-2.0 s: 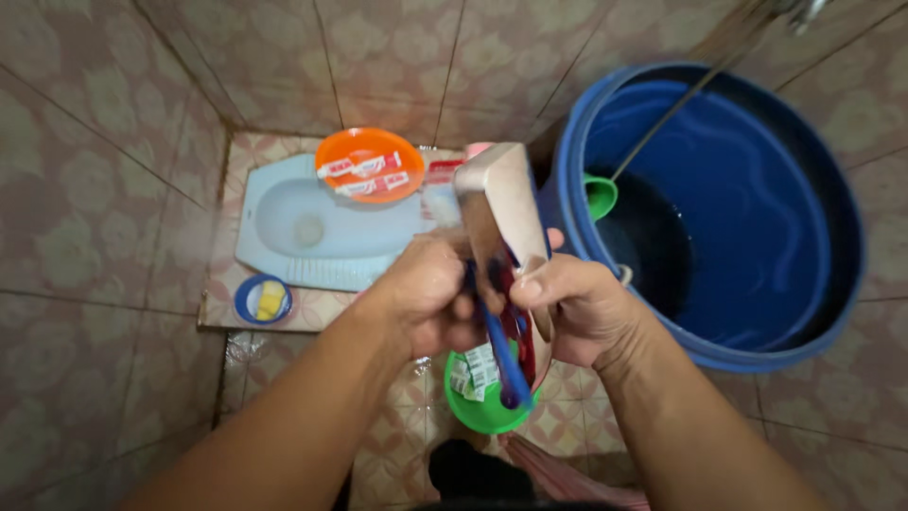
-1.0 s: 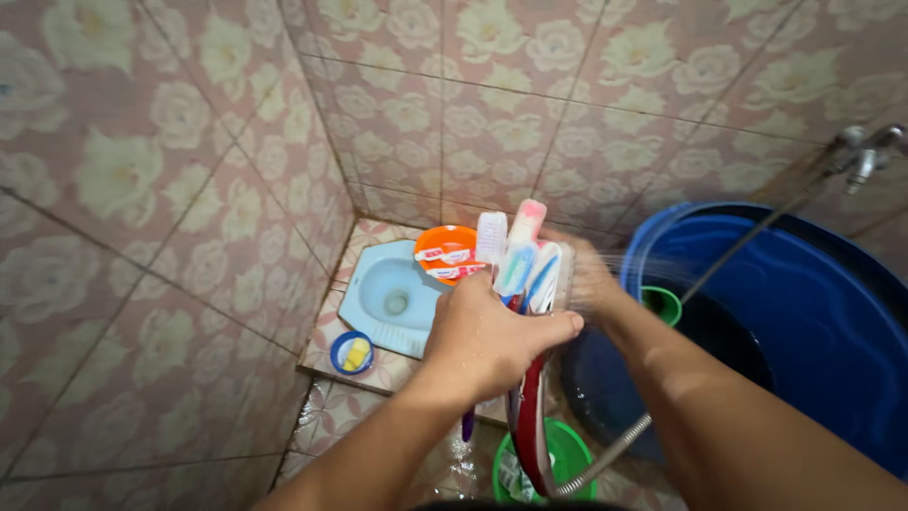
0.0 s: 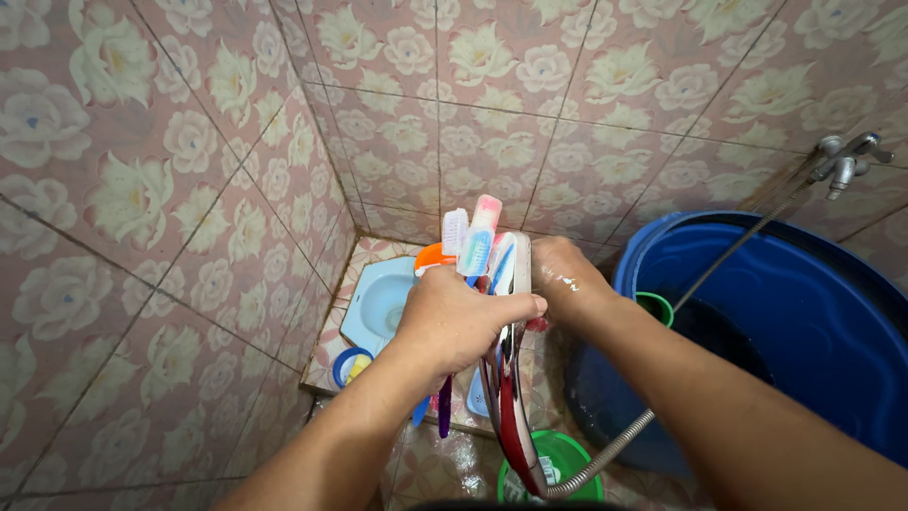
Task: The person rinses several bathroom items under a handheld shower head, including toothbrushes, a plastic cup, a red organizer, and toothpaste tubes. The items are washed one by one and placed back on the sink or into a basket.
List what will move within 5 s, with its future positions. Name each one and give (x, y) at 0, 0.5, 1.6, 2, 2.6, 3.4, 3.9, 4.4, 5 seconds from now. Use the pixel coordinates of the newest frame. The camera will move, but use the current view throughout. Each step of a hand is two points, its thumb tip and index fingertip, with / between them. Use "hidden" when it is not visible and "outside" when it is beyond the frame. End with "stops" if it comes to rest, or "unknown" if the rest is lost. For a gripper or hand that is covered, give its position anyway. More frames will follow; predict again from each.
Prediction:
chrome and red handheld shower head: (511, 334) (499, 329) (522, 324) (516, 346) (512, 392) (505, 389) stops
bunch of pink, blue and purple toothbrushes: (457, 291) (454, 289) (470, 319) (462, 330) (409, 329) (419, 369) (425, 390) (440, 417) (437, 408)
left hand: (537, 310)/(502, 321) (531, 305)/(514, 306) (510, 258)/(525, 274) (474, 278)/(482, 287) (429, 319)/(420, 330) (436, 361)/(429, 364) (441, 388)/(425, 383) (440, 421)/(442, 402) (443, 419)/(417, 378)
right hand: (519, 291)/(515, 285) (539, 230)/(500, 250) (528, 276)/(517, 353) (534, 288)/(491, 379) (518, 437)/(523, 441) (493, 405)/(499, 409) (489, 397)/(496, 404) stops

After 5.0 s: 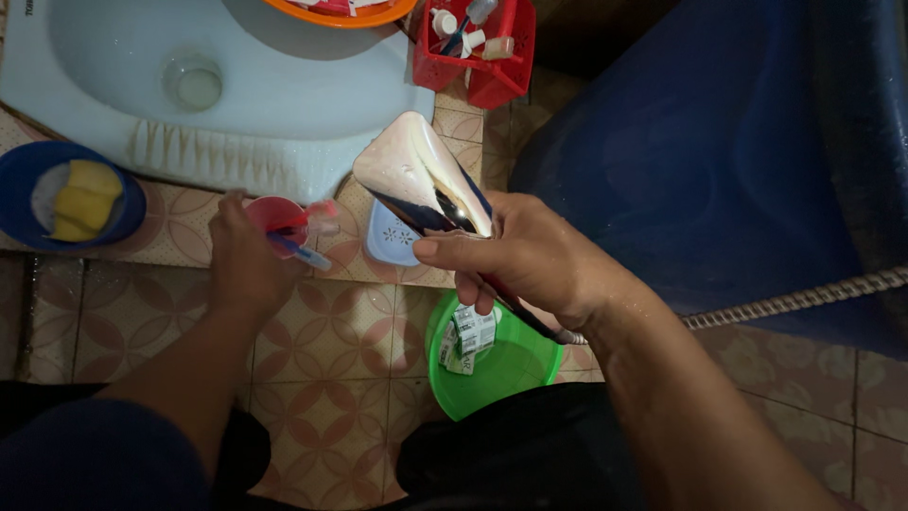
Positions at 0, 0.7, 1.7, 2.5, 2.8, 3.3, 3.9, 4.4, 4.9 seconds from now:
chrome and red handheld shower head: (447, 210) (658, 184) (634, 110) (827, 34) hidden hidden hidden hidden hidden
bunch of pink, blue and purple toothbrushes: (301, 238) hidden hidden (348, 235) stops
pair of yellow and teal toothbrushes: (477, 31) (477, 31) hidden outside (538, 54) (567, 117) (672, 134) outside outside
left hand: (315, 259)/(239, 190) (468, 94)/(487, 104) (532, 91)/(522, 80) outside outside outside unknown
right hand: (419, 249)/(435, 254) (620, 252)/(587, 235) (590, 146)/(584, 164) (796, 26)/(705, 100) unknown

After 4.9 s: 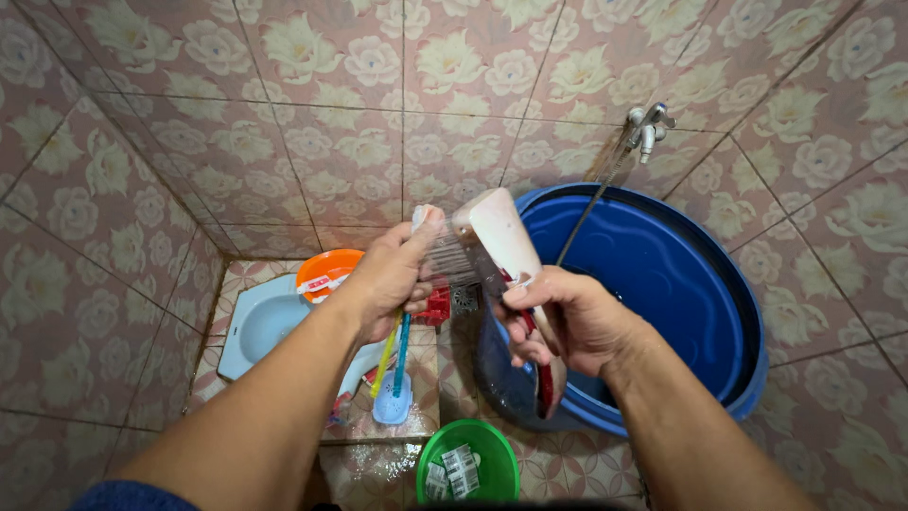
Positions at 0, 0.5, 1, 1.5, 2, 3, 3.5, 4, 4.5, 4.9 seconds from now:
chrome and red handheld shower head: (514, 273) (527, 264) (532, 267) (544, 254) (548, 233) (482, 246) (473, 248) (476, 242) (480, 255) (495, 248)
pair of yellow and teal toothbrushes: (404, 305) (405, 252) (380, 226) (390, 250) (404, 261) (358, 288) (337, 286) (330, 281) (343, 266) (364, 276)
left hand: (436, 219)/(440, 243) (394, 185)/(415, 205) (365, 165)/(385, 174) (374, 172)/(406, 180) (377, 163)/(426, 221) (387, 187)/(385, 215) (361, 209)/(352, 244) (343, 187)/(373, 224) (327, 161)/(370, 200) (338, 179)/(367, 212)
right hand: (519, 294)/(506, 314) (545, 300)/(519, 308) (556, 298)/(533, 309) (563, 286)/(544, 298) (567, 269)/(546, 279) (499, 274)/(482, 294) (463, 270)/(478, 285) (477, 259)/(471, 268) (499, 285)/(490, 293) (511, 280)/(503, 286)

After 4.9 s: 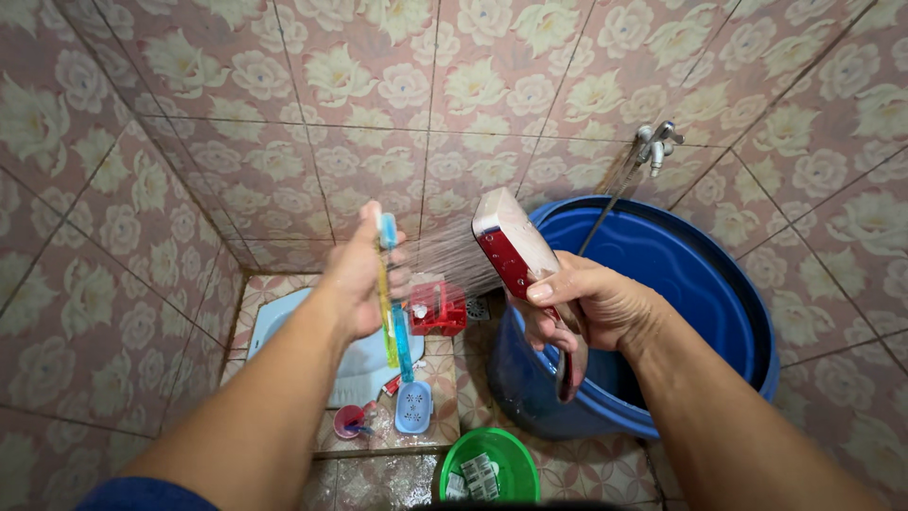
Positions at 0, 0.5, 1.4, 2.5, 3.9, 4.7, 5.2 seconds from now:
chrome and red handheld shower head: (525, 267) (506, 279) (524, 324) (466, 390) (437, 416) (445, 413) (462, 387)
pair of yellow and teal toothbrushes: (392, 295) (378, 279) (416, 366) (319, 429) (326, 458) (345, 420) (345, 420)
left hand: (369, 204)/(395, 234) (324, 190)/(373, 222) (441, 288)/(438, 323) (314, 409)/(286, 412) (336, 467)/(322, 464) (335, 477)/(291, 476) (349, 421)/(342, 426)
right hand: (541, 296)/(532, 303) (501, 297)/(508, 301) (514, 338)/(519, 349) (448, 406)/(460, 405) (428, 439)/(437, 433) (442, 434)/(446, 433) (458, 409)/(464, 411)

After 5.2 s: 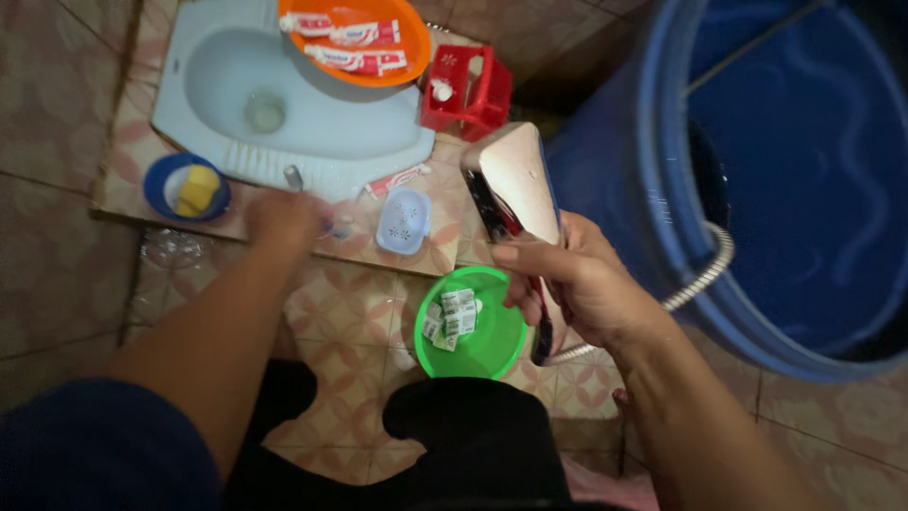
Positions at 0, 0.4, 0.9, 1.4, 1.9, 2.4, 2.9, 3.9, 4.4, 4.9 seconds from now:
chrome and red handheld shower head: (522, 213) (602, 201) (555, 131) (489, 84) (475, 88) (467, 93) (465, 95) (514, 66) outside outside
red plastic organizer caddy: (467, 91) (467, 91) (467, 91) (467, 91) (467, 91) (467, 91) (467, 91) (478, 44) outside outside
white-capped toothpaste tube: (441, 91) (441, 91) (441, 91) (441, 91) (433, 85) (424, 79) (356, 7) outside stops
left hand: (314, 193)/(305, 194) (481, 96)/(507, 107) (473, 50)/(501, 85) (446, 84)/(476, 94) (445, 115)/(447, 115) (411, 115)/(423, 108) (375, 10)/outside (458, 54)/(465, 52) outside outside
right hand: (506, 256)/(511, 254) (573, 253)/(565, 233) (508, 200)/(522, 187) (437, 86)/(452, 103) (449, 79)/(457, 87) (450, 74)/(450, 89) (448, 78)/(451, 96) (478, 50)/(480, 70) outside outside

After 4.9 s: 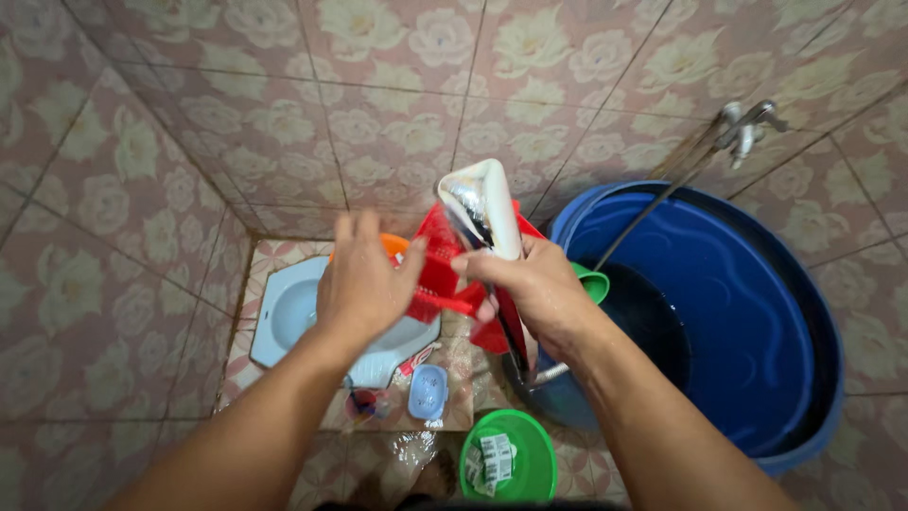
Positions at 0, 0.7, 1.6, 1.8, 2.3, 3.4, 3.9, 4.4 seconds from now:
chrome and red handheld shower head: (494, 248) (552, 253) (586, 218) (594, 223) (580, 217) (529, 205) (497, 246) (503, 230)
red plastic organizer caddy: (461, 270) (471, 222) (460, 176) (428, 185) (414, 183) (323, 181) (368, 256) (422, 241)
left hand: (422, 246)/(391, 226) (451, 214)/(410, 202) (435, 215)/(396, 90) (393, 198)/(347, 124) (342, 203)/(388, 203) (302, 236)/(347, 229) (347, 297)/(380, 283) (271, 179)/(286, 205)
right hand: (463, 263)/(463, 258) (523, 292)/(531, 290) (546, 225)/(556, 239) (566, 225)/(574, 244) (562, 240)/(565, 255) (510, 254)/(525, 261) (494, 302)/(479, 292) (478, 277)/(485, 261)

